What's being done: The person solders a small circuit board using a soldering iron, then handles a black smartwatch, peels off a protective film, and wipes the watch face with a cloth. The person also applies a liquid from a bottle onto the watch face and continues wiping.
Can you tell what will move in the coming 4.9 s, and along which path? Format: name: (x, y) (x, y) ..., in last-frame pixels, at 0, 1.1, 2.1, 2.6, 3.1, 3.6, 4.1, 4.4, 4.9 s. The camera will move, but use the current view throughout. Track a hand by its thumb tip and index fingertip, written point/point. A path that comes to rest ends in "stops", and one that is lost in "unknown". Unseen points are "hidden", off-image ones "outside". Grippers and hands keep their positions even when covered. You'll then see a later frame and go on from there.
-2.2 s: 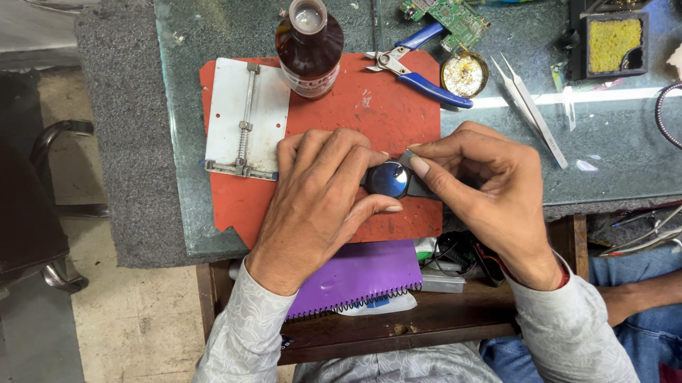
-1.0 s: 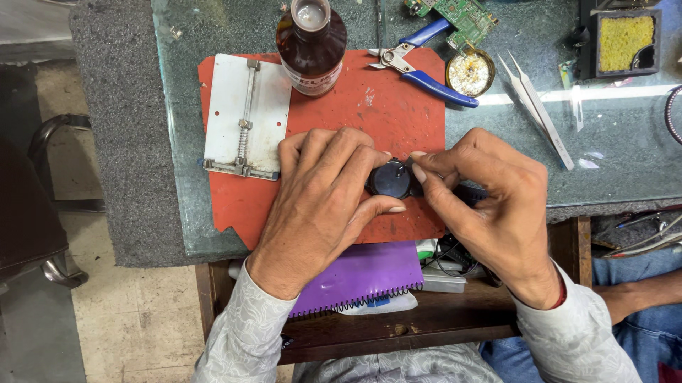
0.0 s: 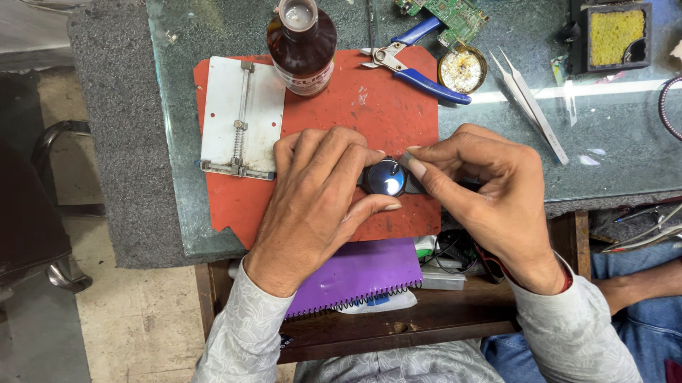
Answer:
small flat metal blade: (405, 160) (402, 159) (405, 158) (406, 157) (419, 155) (415, 160) (408, 157) (406, 156) (410, 160)

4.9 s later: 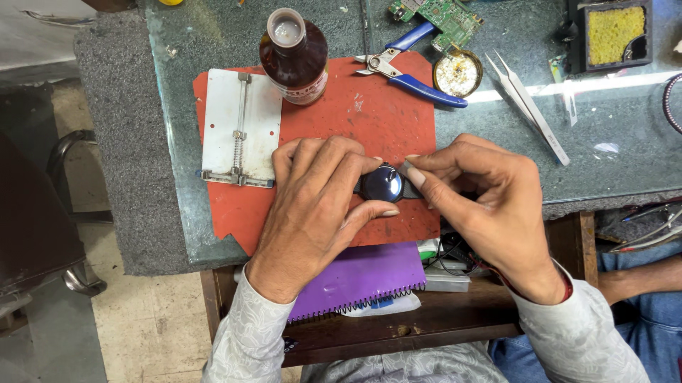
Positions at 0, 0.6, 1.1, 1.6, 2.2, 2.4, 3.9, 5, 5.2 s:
small flat metal blade: (405, 168) (411, 168) (419, 162) (422, 189) (418, 209) (423, 209) (403, 178) stops
left hand: (394, 215)/(374, 164) (395, 216)/(375, 164) (395, 216)/(384, 162) (388, 221)/(375, 163) (395, 223)/(362, 175) (392, 222)/(362, 175) (384, 228)/(373, 175) stops
right hand: (417, 178)/(412, 164) (419, 174)/(415, 164) (428, 169)/(428, 156) (431, 191)/(427, 171) (427, 207)/(426, 182) (432, 209)/(435, 186) (412, 191)/(411, 176) stops

